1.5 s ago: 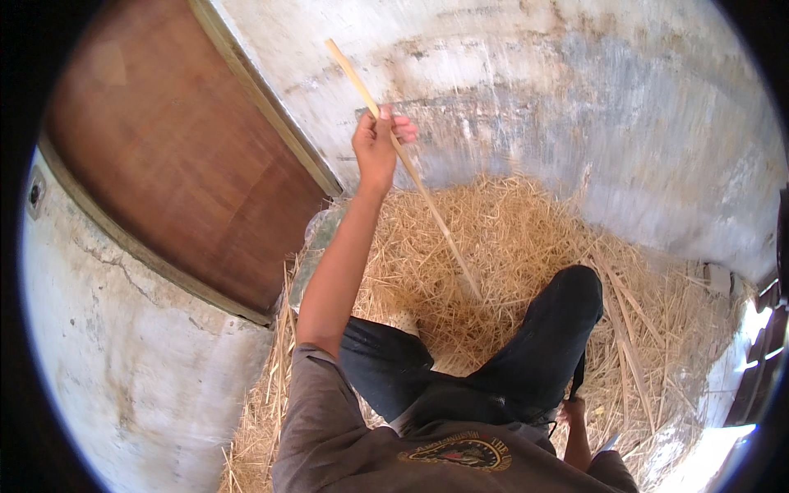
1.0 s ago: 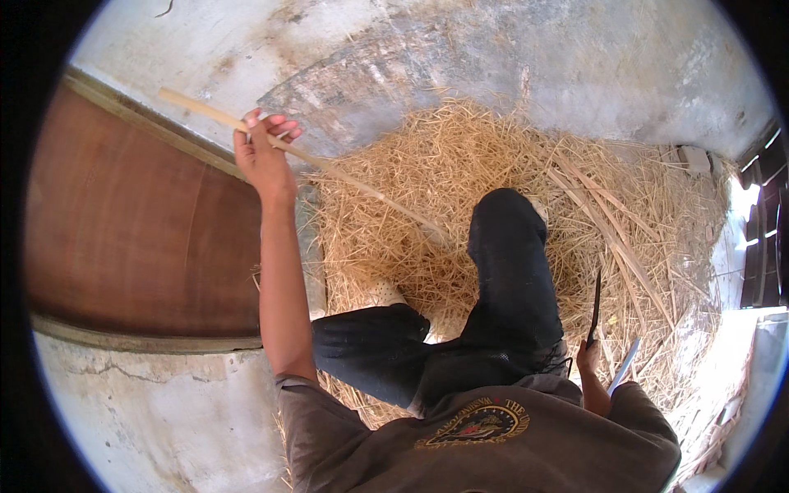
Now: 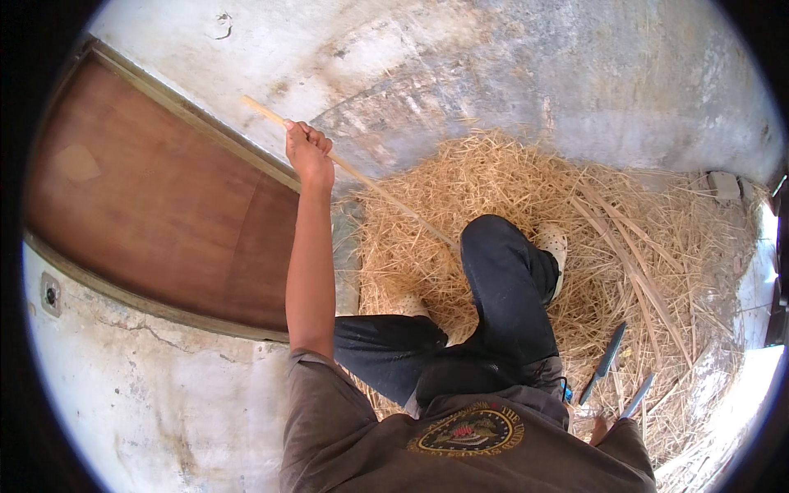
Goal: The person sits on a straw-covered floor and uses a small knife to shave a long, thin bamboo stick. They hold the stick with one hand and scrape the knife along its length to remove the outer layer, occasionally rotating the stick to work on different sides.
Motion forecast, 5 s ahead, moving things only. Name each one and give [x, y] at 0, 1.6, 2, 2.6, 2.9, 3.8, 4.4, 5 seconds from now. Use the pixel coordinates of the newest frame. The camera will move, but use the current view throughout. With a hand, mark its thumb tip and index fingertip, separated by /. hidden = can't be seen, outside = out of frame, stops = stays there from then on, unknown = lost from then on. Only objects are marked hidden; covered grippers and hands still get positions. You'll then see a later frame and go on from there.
long thin bamboo stick: [351, 171] [367, 184] [348, 187] [320, 182] [314, 189] [316, 188] [312, 206] [314, 203]
long narrow steel machete: [636, 398] [629, 408] [629, 409] [453, 191] [327, 218] [361, 244] [364, 237] [379, 228]
left hand: [286, 121]/[306, 132] [298, 132]/[318, 150] [273, 127]/[299, 135] [249, 131]/[275, 138] [239, 151]/[265, 147] [233, 159]/[260, 160] [243, 190]/[276, 195] [244, 188]/[276, 191]
right hand: [615, 388]/[614, 400] [611, 421]/[606, 431] [598, 418]/[592, 425] [476, 260]/[483, 260] [355, 275]/[363, 278] [371, 286]/[376, 289] [376, 285]/[388, 289] [397, 276]/[406, 279]

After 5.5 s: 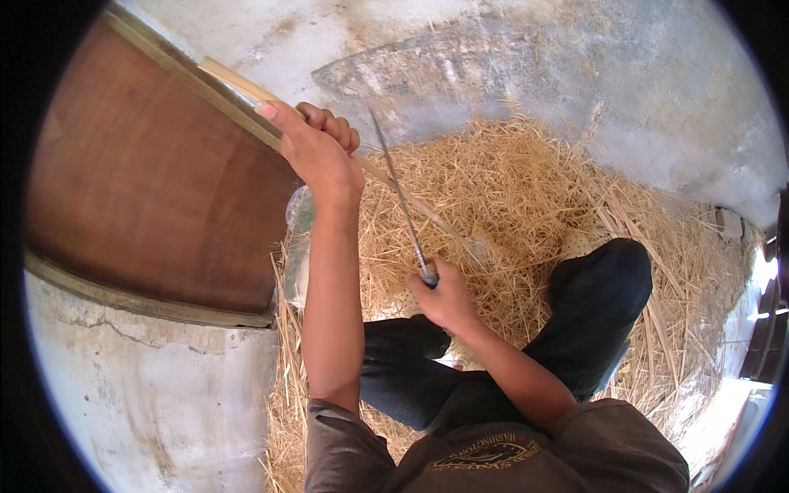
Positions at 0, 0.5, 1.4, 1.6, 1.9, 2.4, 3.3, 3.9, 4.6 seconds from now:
long thin bamboo stick: [372, 170] [360, 159] [340, 165] [347, 169] [344, 170] [336, 171] [344, 172] [346, 171] [344, 188]
long narrow steel machete: [403, 205] [469, 257] [431, 224] [400, 227] [449, 250] [427, 243] [452, 253] [470, 262] [378, 273]
left hand: [256, 109]/[309, 134] [246, 108]/[296, 131] [239, 123]/[282, 148] [247, 117]/[288, 148] [235, 129]/[282, 152] [231, 138]/[279, 151] [232, 134]/[284, 147] [239, 128]/[287, 141] [171, 135]/[233, 150]
right hand: [412, 273]/[422, 280] [459, 283]/[460, 286] [427, 282]/[435, 286] [413, 278]/[417, 281] [446, 292]/[451, 290] [417, 280]/[422, 284] [439, 292]/[443, 295] [462, 296]/[465, 301] [377, 293]/[394, 301]

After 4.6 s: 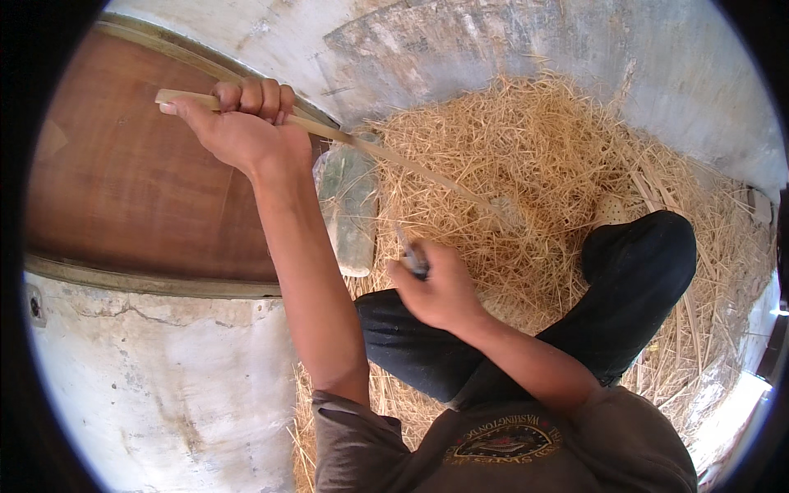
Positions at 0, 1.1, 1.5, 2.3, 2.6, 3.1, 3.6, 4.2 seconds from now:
long thin bamboo stick: [359, 144] [369, 132] [358, 128] [363, 139] [366, 136] [349, 134] [360, 147] [374, 142]
long narrow steel machete: [402, 237] [498, 224] [446, 200] [444, 224] [430, 215] [429, 240] [389, 183] [420, 170]
left hand: [161, 111]/[231, 115] [170, 87]/[239, 96] [222, 85]/[279, 90] [222, 103]/[269, 106] [225, 97]/[275, 101] [217, 101]/[277, 113] [222, 155]/[273, 138] [225, 152]/[287, 134]
right hand: [401, 259]/[420, 267] [485, 258]/[488, 263] [453, 278]/[459, 284] [431, 251]/[437, 258] [433, 251]/[441, 255] [428, 263]/[434, 265] [407, 251]/[417, 258] [429, 244]/[436, 254]

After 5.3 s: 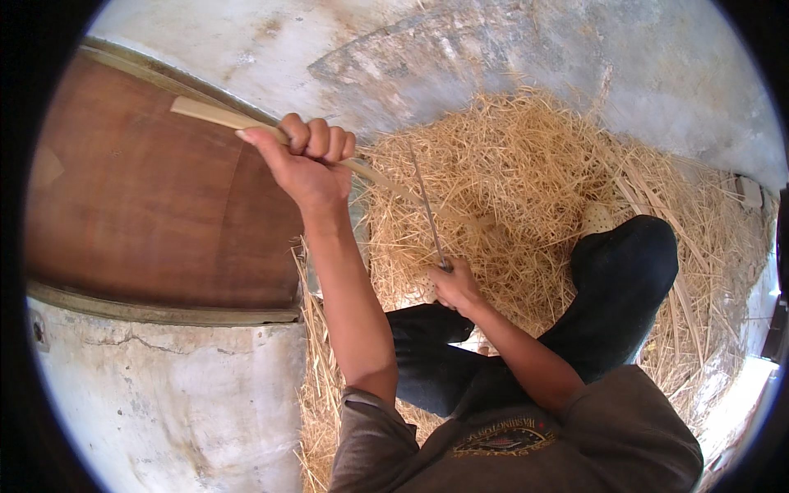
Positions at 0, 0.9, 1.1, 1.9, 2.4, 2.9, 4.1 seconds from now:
long thin bamboo stick: [365, 171] [343, 190] [341, 187] [336, 201] [343, 202] [343, 202] [337, 188]
long narrow steel machete: [428, 212] [379, 215] [428, 210] [486, 233] [448, 239] [493, 262] [453, 240]
left hand: [232, 141]/[290, 157] [228, 164]/[280, 182] [229, 164]/[279, 182] [235, 187]/[286, 195] [243, 181]/[297, 195] [249, 180]/[297, 189] [288, 187]/[331, 186]
right hand: [426, 270]/[432, 275] [411, 291]/[415, 296] [428, 282]/[430, 287] [482, 282]/[487, 285] [445, 280]/[450, 287] [495, 287]/[499, 292] [459, 307]/[468, 313]

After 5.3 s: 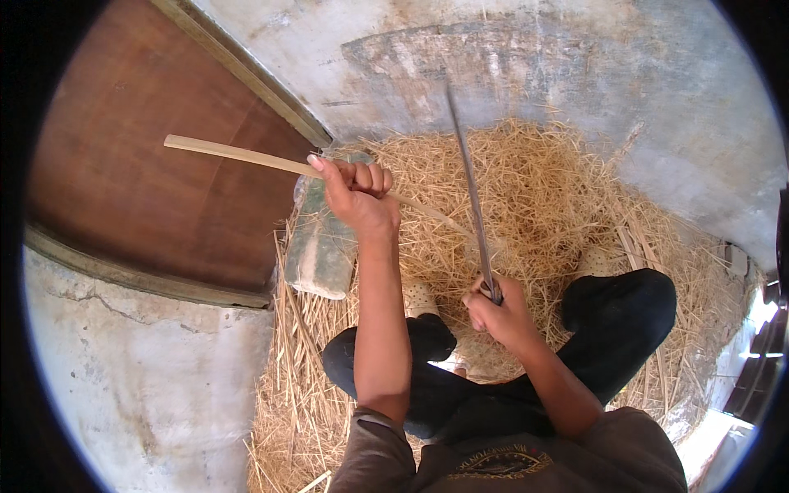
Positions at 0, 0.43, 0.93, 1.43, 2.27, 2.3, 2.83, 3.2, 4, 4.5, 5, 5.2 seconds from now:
long thin bamboo stick: [364, 185] [373, 174] [403, 150] [376, 172] [398, 163] [396, 163] [399, 179] [418, 173] [414, 166] [420, 167] [416, 162] [393, 164]
long narrow steel machete: [476, 210] [524, 188] [484, 189] [427, 230] [434, 206] [423, 193] [445, 244] [443, 200] [438, 218] [447, 246] [478, 280] [477, 258]
left hand: [308, 163]/[347, 190] [324, 144]/[363, 178] [361, 118]/[395, 156] [319, 146]/[360, 172] [336, 138]/[378, 171] [336, 140]/[377, 173] [342, 154]/[383, 186] [361, 144]/[401, 180] [362, 129]/[393, 170] [372, 136]/[407, 174] [358, 133]/[395, 165] [325, 148]/[372, 170]
right hand: [469, 299]/[473, 304] [475, 300]/[478, 308] [473, 277]/[478, 286] [432, 269]/[440, 282] [442, 269]/[444, 279] [440, 269]/[443, 279] [451, 280]/[456, 294] [451, 271]/[453, 285] [449, 284]/[449, 292] [451, 286]/[453, 295] [469, 301]/[471, 308] [473, 299]/[476, 306]

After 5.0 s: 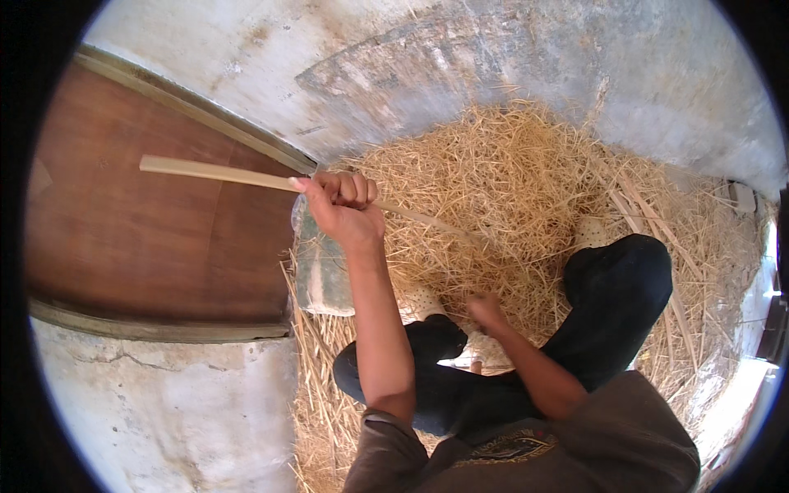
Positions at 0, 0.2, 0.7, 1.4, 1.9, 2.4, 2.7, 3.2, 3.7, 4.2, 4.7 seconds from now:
long thin bamboo stick: [345, 197] [328, 204] [325, 223] [327, 228] [313, 280] [320, 357] [310, 370] [358, 345] [368, 369] [399, 377] [388, 322]
long narrow steel machete: [473, 274] [466, 253] [417, 270] [511, 273] [670, 328] [621, 379] [613, 373] [613, 373] [613, 373] hidden hidden
blue utility knife: hidden hidden hidden hidden hidden [578, 384] [580, 383] [606, 366] [645, 335] [518, 296] [469, 223]
left hand: [285, 190]/[329, 204] [265, 209]/[313, 213] [264, 232]/[309, 229] [350, 232]/[376, 229] [313, 285]/[341, 272] [268, 400]/[290, 386] [260, 427]/[285, 410] [278, 404]/[311, 401] [319, 413]/[339, 377] [365, 393]/[374, 341] [360, 350]/[362, 295]
right hand: [462, 299]/[465, 305] [461, 298]/[465, 304] [412, 303]/[419, 307] [522, 298]/[522, 291] [664, 352]/[662, 355] [604, 413]/[607, 418] [589, 384]/[595, 383] [582, 372]/[582, 366] [643, 352]/[657, 328] [479, 309]/[490, 312] [426, 238]/[449, 232]

